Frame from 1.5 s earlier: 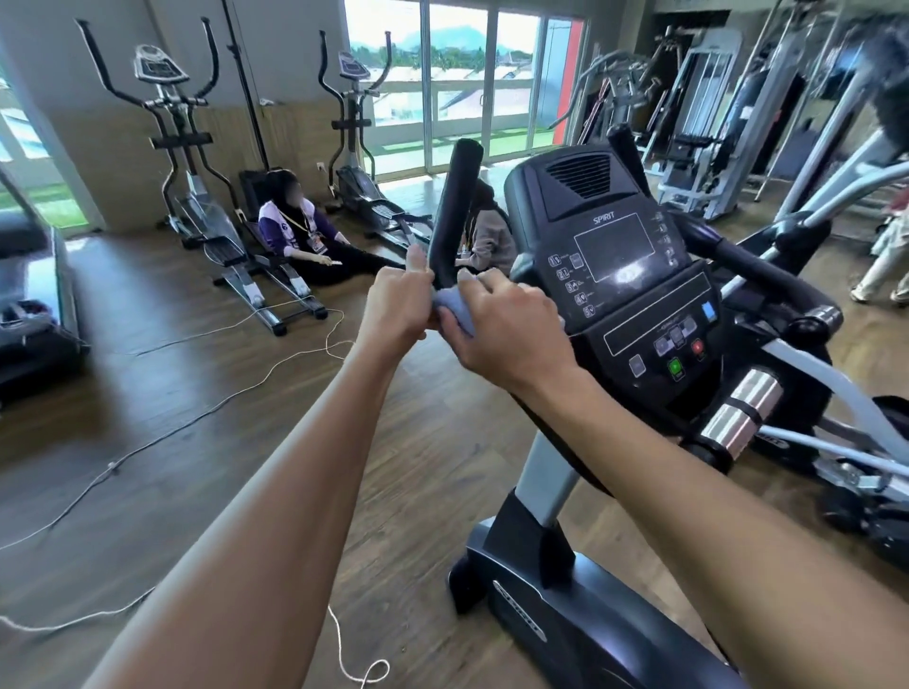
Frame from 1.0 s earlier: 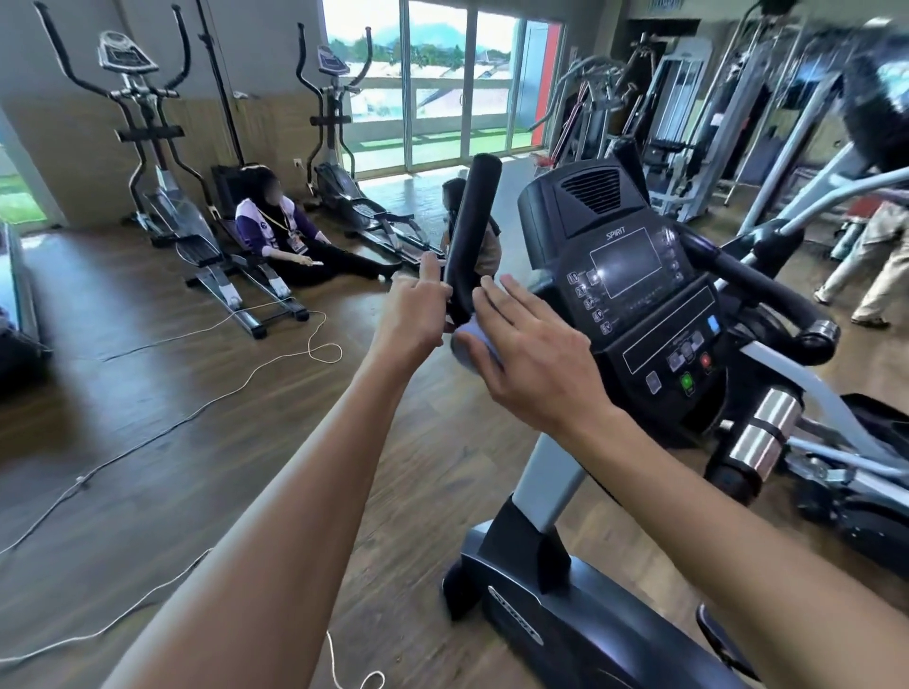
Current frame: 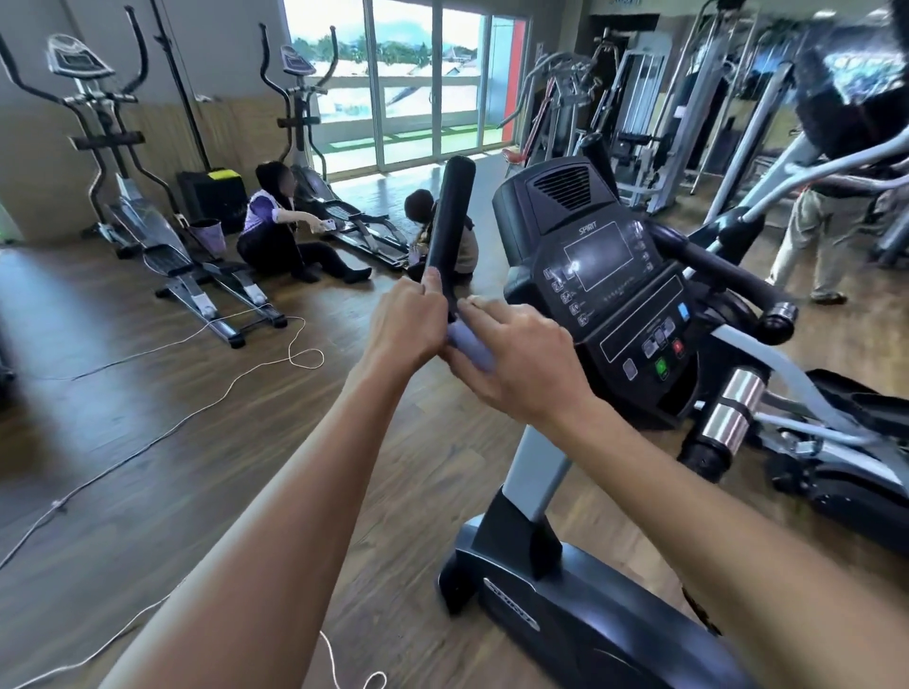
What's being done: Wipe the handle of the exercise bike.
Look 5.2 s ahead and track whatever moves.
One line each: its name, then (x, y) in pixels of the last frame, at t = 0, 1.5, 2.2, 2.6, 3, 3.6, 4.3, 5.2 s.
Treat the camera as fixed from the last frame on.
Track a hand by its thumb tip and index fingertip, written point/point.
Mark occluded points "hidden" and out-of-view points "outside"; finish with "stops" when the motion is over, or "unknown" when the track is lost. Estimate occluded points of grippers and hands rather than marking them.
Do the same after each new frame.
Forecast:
light blue cleaning cloth: (472, 342) (723, 421) (711, 416) (732, 389) (641, 461) (560, 425) (528, 398) (495, 355)
left hand: (426, 265)/(428, 301) (594, 337)/(559, 390) (594, 331)/(570, 393) (574, 330)/(567, 371) (459, 309)/(438, 282) (451, 304)/(445, 287) (453, 304)/(453, 301) (448, 302)/(448, 290)
right hand: (448, 344)/(464, 308) (718, 408)/(722, 399) (700, 412)/(697, 399) (715, 383)/(715, 380) (613, 447)/(623, 434) (551, 444)/(537, 363) (528, 414)/(535, 355) (498, 366)/(498, 318)

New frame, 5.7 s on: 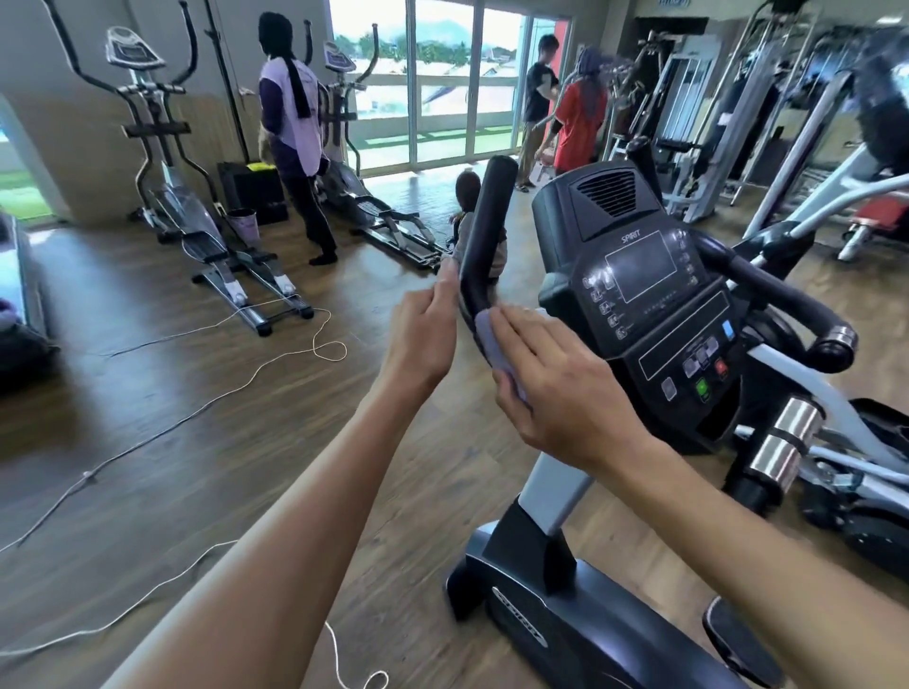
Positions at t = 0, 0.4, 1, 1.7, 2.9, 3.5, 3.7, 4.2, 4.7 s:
light blue cleaning cloth: (496, 345) (483, 313) (510, 360) (521, 326) (562, 406) (631, 468) (731, 504) (799, 414) (763, 455)
left hand: (452, 258)/(462, 315) (462, 247)/(468, 289) (463, 250)/(473, 297) (470, 280)/(479, 262) (480, 313)/(472, 283) (532, 344)/(518, 305) (539, 362)/(516, 319) (563, 381)/(528, 331) (558, 375)/(523, 331)
right hand: (507, 366)/(506, 313) (485, 331)/(488, 294) (510, 373)/(506, 323) (518, 337)/(525, 301) (569, 435)/(566, 372) (654, 505)/(625, 438) (759, 518)/(698, 471) (829, 421)/(787, 378) (770, 466)/(730, 422)

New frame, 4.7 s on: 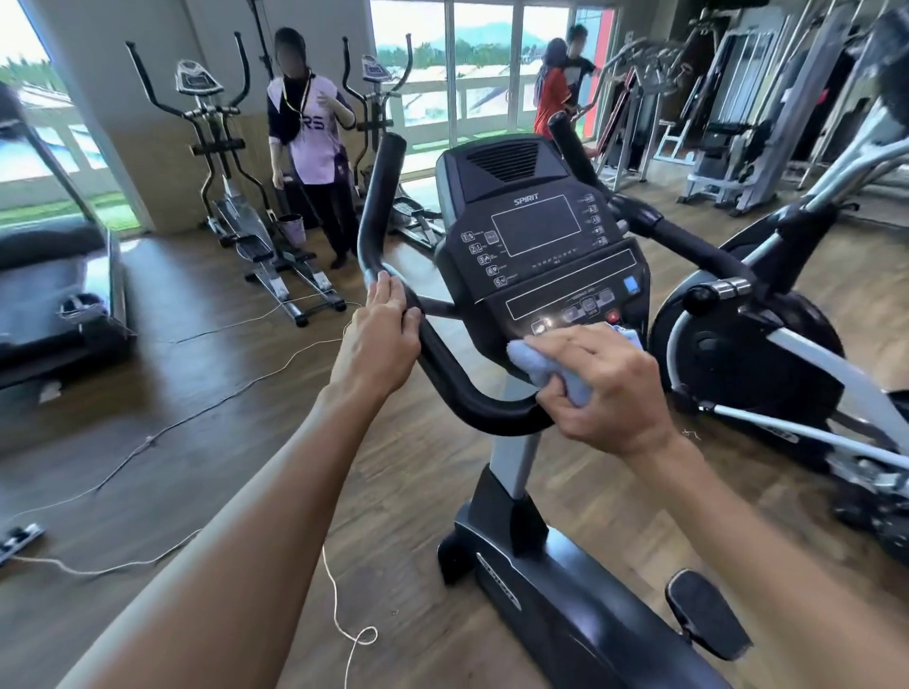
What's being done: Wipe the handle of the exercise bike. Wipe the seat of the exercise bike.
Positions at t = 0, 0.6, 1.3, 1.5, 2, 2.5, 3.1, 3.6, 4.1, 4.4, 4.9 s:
light blue cleaning cloth: (554, 365) (488, 383) (400, 305) (389, 288) (374, 261) (368, 250) (392, 291) (444, 373) (753, 651) outside outside
left hand: (410, 308)/(390, 274) (376, 285)/(395, 280) (341, 239)/(366, 243) (336, 233)/(371, 265) (358, 186)/(354, 234) (321, 155)/(370, 211) (349, 178)/(377, 211) (384, 270)/(384, 268) (822, 632)/(812, 538) outside outside
right hand: (554, 373)/(533, 340) (428, 389)/(435, 347) (362, 330)/(415, 275) (356, 307)/(401, 265) (351, 268)/(384, 250) (348, 262)/(382, 234) (367, 303)/(408, 274) (413, 387)/(446, 348) outside/(735, 629) outside outside

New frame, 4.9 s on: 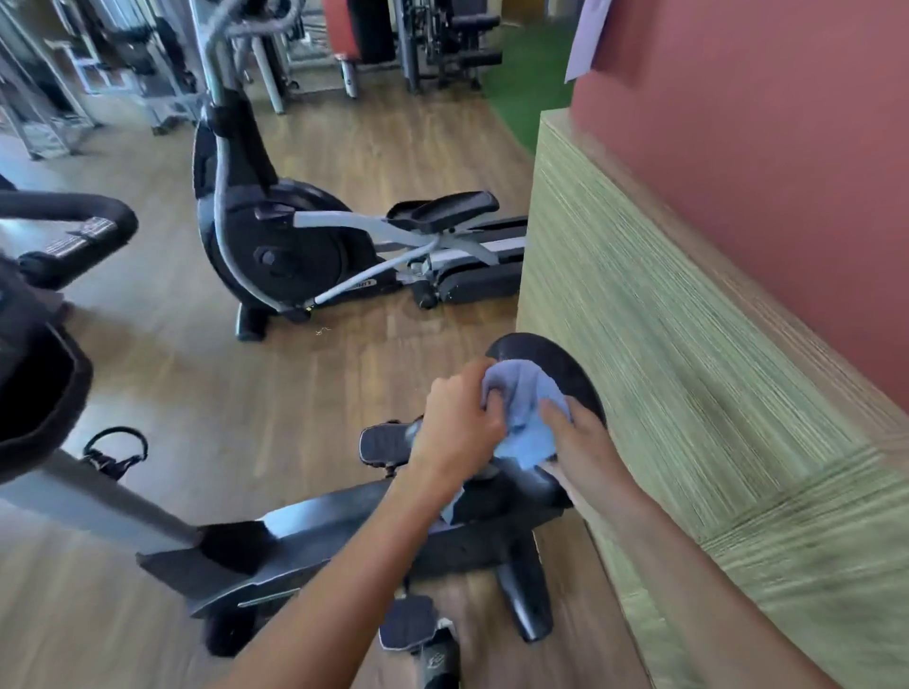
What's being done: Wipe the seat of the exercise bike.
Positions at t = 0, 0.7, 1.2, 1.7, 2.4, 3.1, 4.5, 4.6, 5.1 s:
light blue cleaning cloth: (520, 412) (569, 393) (543, 374) (508, 348) (506, 354) (512, 348) (497, 361) (492, 382) (485, 381)
left hand: (487, 396)/(492, 402) (547, 372)/(551, 363) (487, 327)/(493, 331) (440, 347)/(442, 358) (558, 348)/(528, 331) (551, 337)/(526, 311) (523, 344)/(500, 332) (519, 367)/(495, 349) (513, 367)/(491, 348)
right hand: (540, 404)/(522, 407) (598, 387)/(607, 363) (545, 370)/(570, 346) (504, 346)/(515, 328) (578, 356)/(566, 379) (580, 364)/(568, 370) (553, 347)/(545, 334) (553, 353)/(546, 334) (546, 368)/(543, 343)

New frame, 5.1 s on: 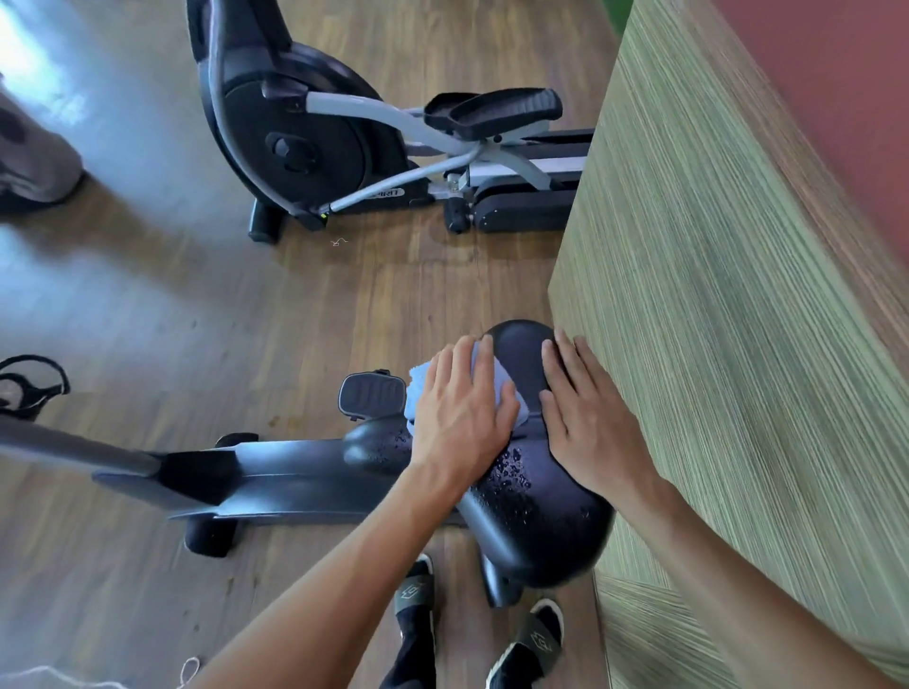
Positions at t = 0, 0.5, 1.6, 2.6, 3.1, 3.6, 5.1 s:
light blue cleaning cloth: (457, 392) (466, 372) (431, 390) (453, 434) (544, 463) (443, 446) (508, 360)
left hand: (500, 380)/(477, 343) (507, 359)/(486, 335) (478, 363)/(440, 344) (513, 463)/(504, 399) (613, 523)/(610, 447) (512, 466)/(499, 409) (567, 372)/(541, 329)
right hand: (549, 388)/(555, 345) (556, 381)/(551, 344) (559, 402)/(570, 360) (586, 400)/(572, 372) (662, 377)/(593, 383) (627, 408)/(590, 384) (646, 401)/(598, 389)

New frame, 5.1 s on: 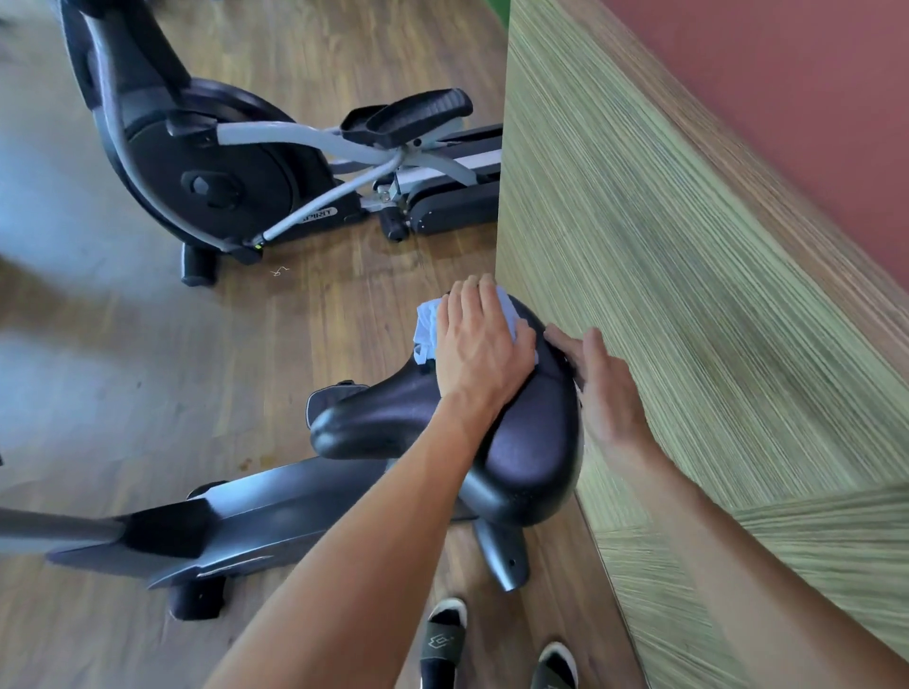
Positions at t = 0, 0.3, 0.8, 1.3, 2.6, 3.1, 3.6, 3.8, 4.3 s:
light blue cleaning cloth: (457, 324) (485, 396) (566, 385) (556, 343) (552, 362) (537, 324) (505, 292) (522, 312) (492, 302)
left hand: (513, 322)/(482, 290) (554, 425)/(530, 367) (612, 458)/(595, 449) (610, 392)/(599, 392) (533, 328)/(519, 312) (521, 314)/(510, 294) (517, 286)/(515, 320) (516, 269)/(504, 283) (487, 244)/(481, 301)
right hand: (588, 330)/(545, 333) (633, 330)/(569, 351) (709, 347)/(644, 345) (759, 390)/(684, 383) (564, 345)/(573, 311) (551, 314)/(540, 285) (518, 282)/(492, 271) (534, 303)/(513, 282) (502, 292)/(486, 275)

